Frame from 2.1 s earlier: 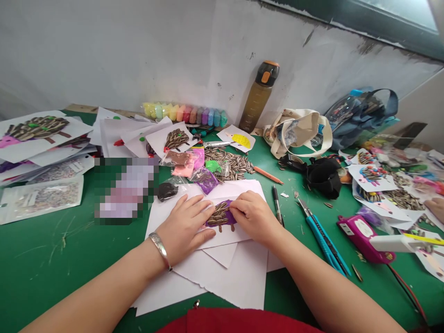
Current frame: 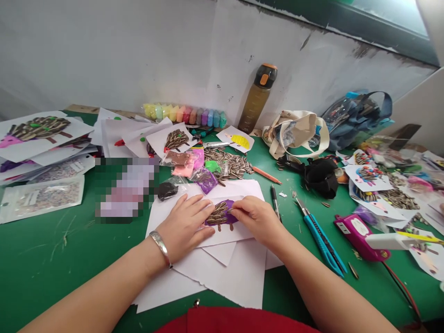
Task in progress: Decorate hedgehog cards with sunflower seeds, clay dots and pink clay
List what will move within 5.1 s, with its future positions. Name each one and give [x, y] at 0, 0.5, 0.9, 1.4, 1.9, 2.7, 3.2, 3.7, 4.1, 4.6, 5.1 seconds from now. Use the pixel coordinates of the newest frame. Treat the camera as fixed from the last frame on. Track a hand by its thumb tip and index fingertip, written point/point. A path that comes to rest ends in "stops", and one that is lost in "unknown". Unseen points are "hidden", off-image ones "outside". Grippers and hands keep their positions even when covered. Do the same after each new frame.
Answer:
striped sunflower seed: [221, 183] [221, 183] [221, 183] [221, 183] [221, 183] [218, 181] [230, 195] [234, 202] [238, 209] [230, 215] [228, 215]
right hand: [233, 209]/[231, 214] [230, 210]/[230, 219] [231, 210]/[232, 220] [232, 211]/[232, 215] [231, 211]/[232, 223] [224, 182]/[219, 184] [245, 196]/[238, 198] [232, 191]/[231, 198] [243, 209]/[237, 213] [236, 215]/[231, 216] [233, 216]/[230, 222]

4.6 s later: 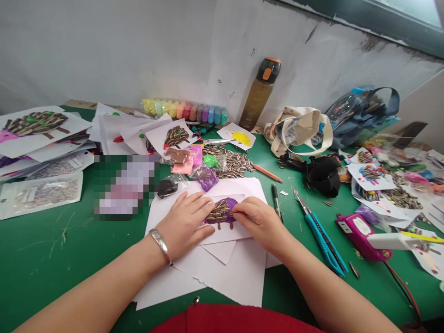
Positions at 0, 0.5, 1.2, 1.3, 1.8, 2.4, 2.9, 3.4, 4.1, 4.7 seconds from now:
right hand: [237, 213]/[231, 214] [233, 214]/[230, 220] [237, 215]/[232, 215] [237, 214]/[234, 218] [233, 215]/[236, 225] [232, 214]/[232, 220] [247, 171]/[241, 173] [240, 169]/[237, 172] [240, 214]/[236, 217] [235, 216]/[234, 226]

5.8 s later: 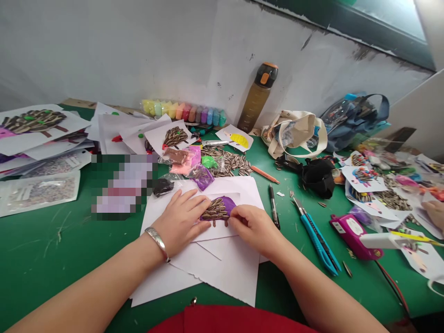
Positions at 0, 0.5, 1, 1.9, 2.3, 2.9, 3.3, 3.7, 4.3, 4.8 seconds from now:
left hand: [208, 221]/[212, 204] [208, 222]/[211, 205] [201, 215]/[210, 202] [198, 208]/[201, 214] [196, 211]/[206, 204] [197, 210]/[205, 208] [196, 209]/[205, 206] [197, 208]/[204, 208] [194, 204]/[205, 202] [197, 205]/[205, 205]
right hand: [234, 220]/[233, 226] [232, 218]/[231, 225] [237, 211]/[233, 216] [204, 209]/[206, 213] [207, 203]/[204, 210] [206, 203]/[203, 211] [208, 202]/[207, 210] [205, 205]/[206, 210] [209, 205]/[212, 216] [210, 206]/[212, 217]

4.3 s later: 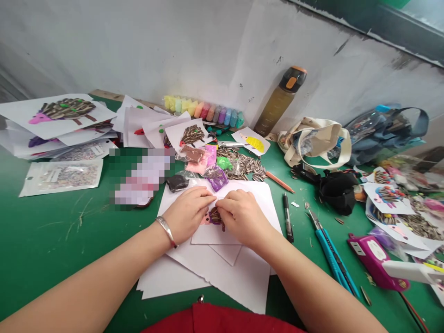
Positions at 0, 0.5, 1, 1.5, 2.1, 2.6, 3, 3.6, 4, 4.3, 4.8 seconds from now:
striped sunflower seed: hidden hidden hidden hidden [250, 170] [238, 203] stops
right hand: [223, 206]/[225, 217] [223, 207]/[225, 219] [253, 185]/[245, 188] [258, 182]/[249, 182] [256, 174]/[248, 172] [245, 200]/[240, 204] [243, 198]/[239, 200] [241, 199]/[238, 204] [237, 201]/[234, 206] [244, 198]/[239, 200] [249, 193]/[242, 196]

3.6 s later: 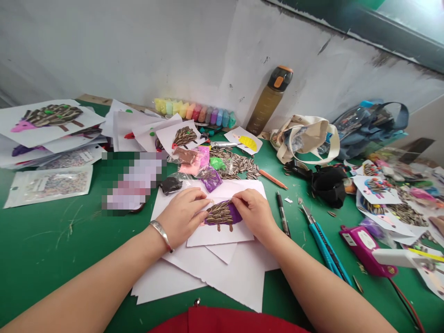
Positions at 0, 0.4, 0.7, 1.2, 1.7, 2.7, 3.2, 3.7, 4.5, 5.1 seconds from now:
right hand: [235, 198]/[232, 203] [231, 200]/[229, 205] [238, 197]/[233, 199] [242, 192]/[236, 195] [240, 174]/[236, 180] [243, 201]/[239, 201] [241, 204]/[232, 204] [237, 204]/[231, 207] [239, 204]/[236, 208] [239, 203]/[232, 206]

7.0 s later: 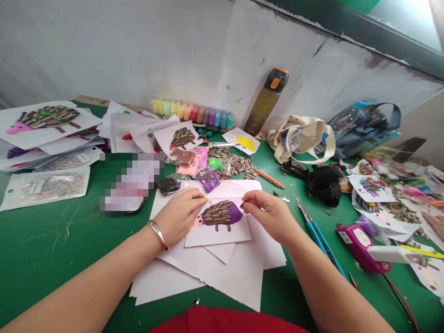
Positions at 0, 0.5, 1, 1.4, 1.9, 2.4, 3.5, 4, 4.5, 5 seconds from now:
striped sunflower seed: [242, 205] [236, 208] [234, 208] [232, 210] [232, 210] [230, 210] [231, 210] [231, 210] hidden hidden
striped sunflower seed: hidden hidden hidden hidden hidden hidden hidden hidden [245, 177] [244, 195]
right hand: [247, 206]/[242, 204] [243, 209]/[235, 208] [243, 208]/[235, 209] [240, 208]/[234, 211] [239, 208]/[234, 212] [237, 210]/[233, 215] [236, 210]/[234, 218] [238, 209]/[234, 214] [252, 179]/[247, 184] [249, 193]/[241, 193]

